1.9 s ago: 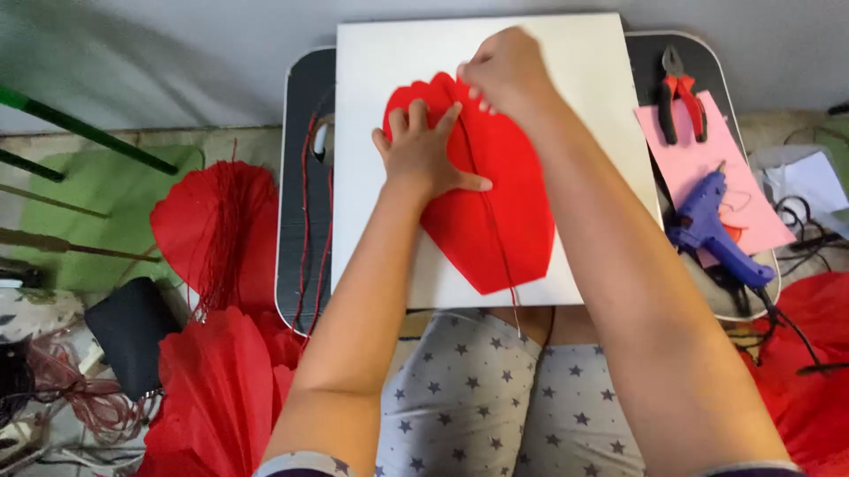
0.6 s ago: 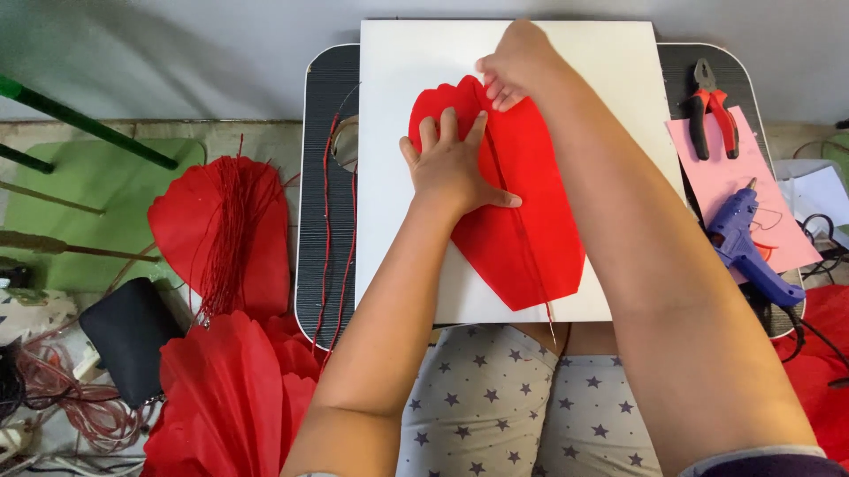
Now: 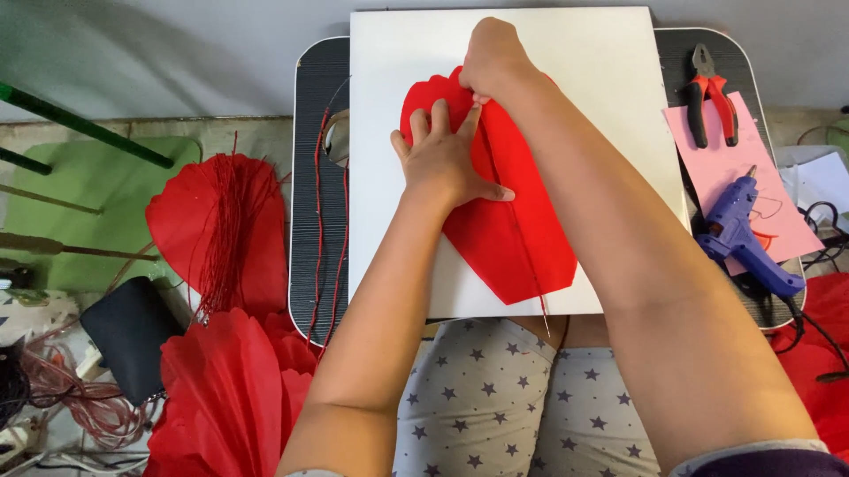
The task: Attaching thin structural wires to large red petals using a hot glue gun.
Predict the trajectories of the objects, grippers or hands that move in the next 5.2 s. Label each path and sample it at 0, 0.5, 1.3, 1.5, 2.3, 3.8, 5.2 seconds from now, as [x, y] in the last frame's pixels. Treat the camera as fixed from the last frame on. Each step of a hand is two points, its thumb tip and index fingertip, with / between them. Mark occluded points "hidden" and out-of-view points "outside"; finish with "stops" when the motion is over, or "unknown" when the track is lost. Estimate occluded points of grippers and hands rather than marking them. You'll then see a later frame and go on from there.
left hand: [508, 200]/[471, 103] [509, 202]/[469, 110] [514, 209]/[473, 109] [515, 210]/[475, 110] [509, 214]/[476, 110] [515, 182]/[485, 109] [514, 208]/[485, 107]
right hand: [477, 76]/[477, 78] [478, 88]/[489, 87] [474, 87]/[480, 89] [478, 87]/[479, 88] [543, 203]/[547, 205] [559, 318]/[554, 299] [654, 298]/[664, 285]

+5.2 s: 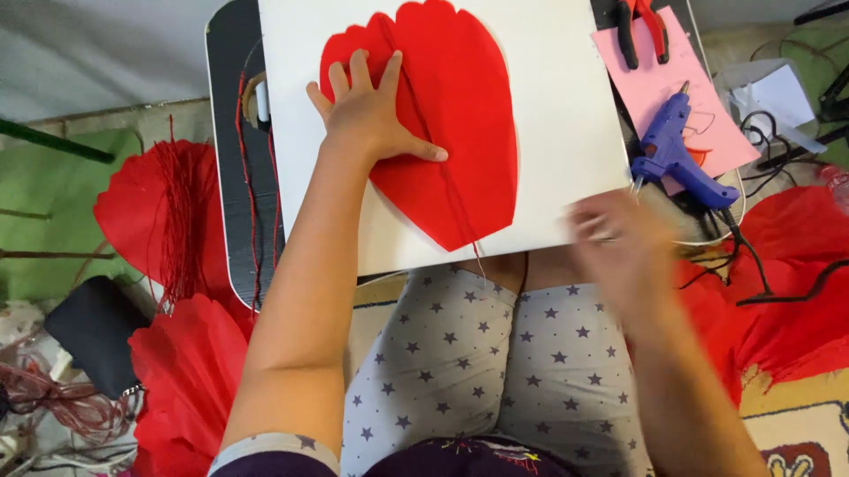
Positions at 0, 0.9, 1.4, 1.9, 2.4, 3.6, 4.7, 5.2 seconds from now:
blue hot glue gun: [667, 150] [667, 150] [669, 148] [719, 105] [478, 7] [439, 7] outside outside
left hand: [441, 159]/[396, 59] [440, 160]/[397, 60] [444, 159]/[397, 58] [435, 163]/[385, 65] [421, 154]/[382, 60] stops
right hand: [572, 225]/[577, 209] [481, 249]/[477, 239] [673, 179]/[713, 169] [697, 143]/[731, 111] [456, 21]/[473, 48] [422, 34]/[439, 55] [423, 24]/[437, 44] [426, 16]/[440, 39]

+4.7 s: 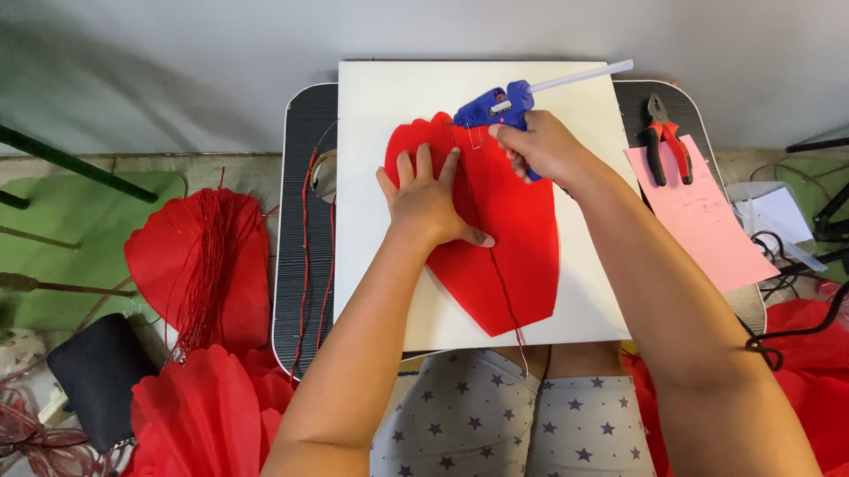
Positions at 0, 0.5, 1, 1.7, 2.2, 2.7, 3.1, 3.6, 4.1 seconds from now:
blue hot glue gun: [504, 111] [508, 105] [524, 117] [535, 142] [533, 153] [547, 177] [557, 202] [567, 214] [573, 217]
right hand: [500, 132]/[508, 149] [503, 126]/[510, 145] [513, 137]/[523, 156] [525, 167]/[533, 183] [522, 175]/[528, 191] [539, 199]/[543, 215] [546, 219]/[562, 236] [556, 234]/[577, 255] [564, 237]/[566, 257]

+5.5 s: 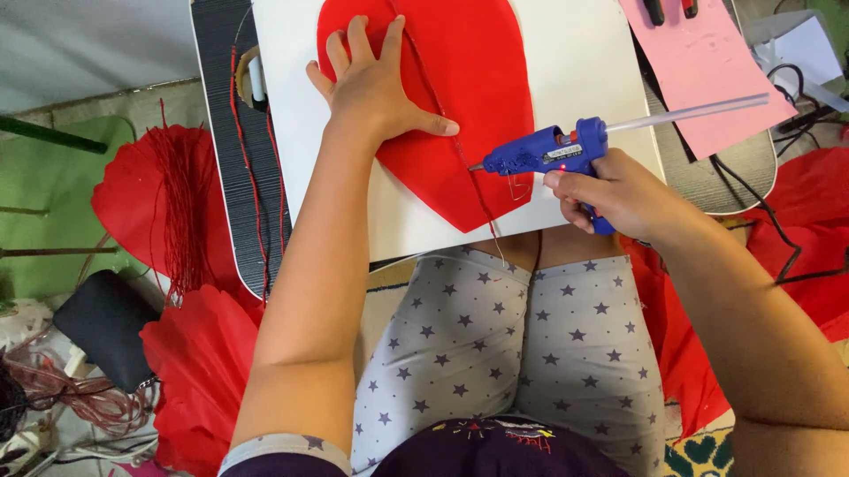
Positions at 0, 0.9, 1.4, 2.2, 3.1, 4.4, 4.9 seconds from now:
blue hot glue gun: [562, 155] [570, 198] [550, 259] [693, 116] stops
right hand: [551, 180]/[568, 201] [570, 219]/[601, 255] [559, 276]/[574, 239] [631, 173]/[622, 156] [493, 237]/[488, 219] [501, 212]/[500, 202] [489, 182]/[475, 183]

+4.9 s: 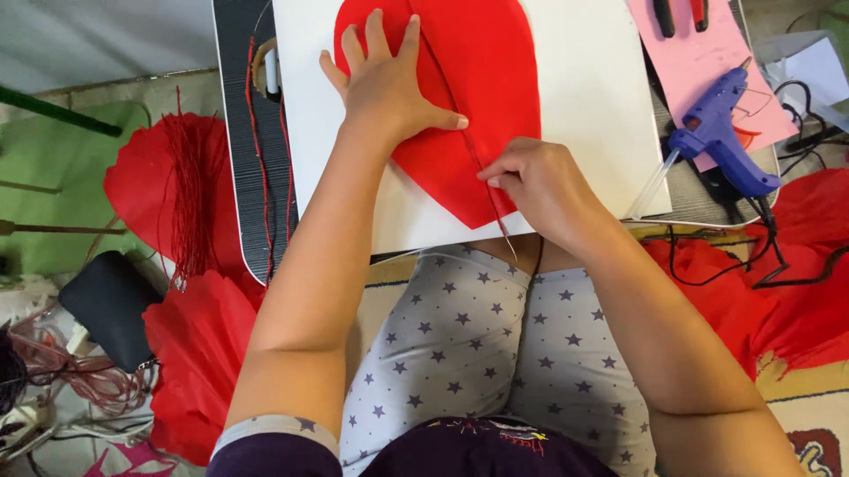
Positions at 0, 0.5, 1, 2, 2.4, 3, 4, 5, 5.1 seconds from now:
left hand: [456, 126]/[410, 25] [454, 120]/[432, 63] [443, 119]/[433, 69] [444, 112]/[427, 67] [441, 117]/[426, 74] [442, 117]/[423, 73] [442, 96]/[423, 71] [405, 94]/[424, 39] [417, 82]/[424, 38]
right hand: [502, 182]/[488, 182] [494, 174]/[483, 175] [490, 147]/[480, 142] [412, 23]/[407, 18] [417, 12]/[404, 12] outside [431, 2]/[405, 11] [485, 68]/[449, 60] [485, 88]/[449, 86]

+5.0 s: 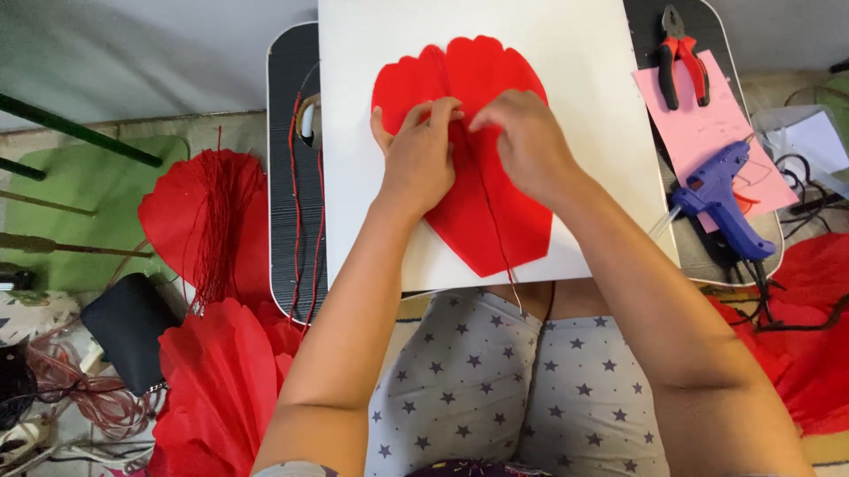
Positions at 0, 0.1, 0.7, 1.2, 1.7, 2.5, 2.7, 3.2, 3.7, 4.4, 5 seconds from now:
left hand: [436, 155]/[456, 109] [447, 145]/[457, 109] [487, 179]/[466, 110] [496, 181]/[475, 116] [504, 190]/[482, 107] outside [482, 405]/[456, 422] [416, 94]/[417, 70] [416, 93]/[424, 63] [384, 76]/[413, 57] [381, 75]/[385, 43]
right hand: [511, 138]/[479, 131] [509, 154]/[476, 150] [523, 231]/[501, 225] [537, 263]/[517, 255] [563, 320]/[591, 322] [530, 357]/[547, 378] [527, 327]/[532, 332] [450, 72]/[445, 67] [451, 79]/[436, 65] [467, 84]/[442, 71] [484, 74]/[486, 7]

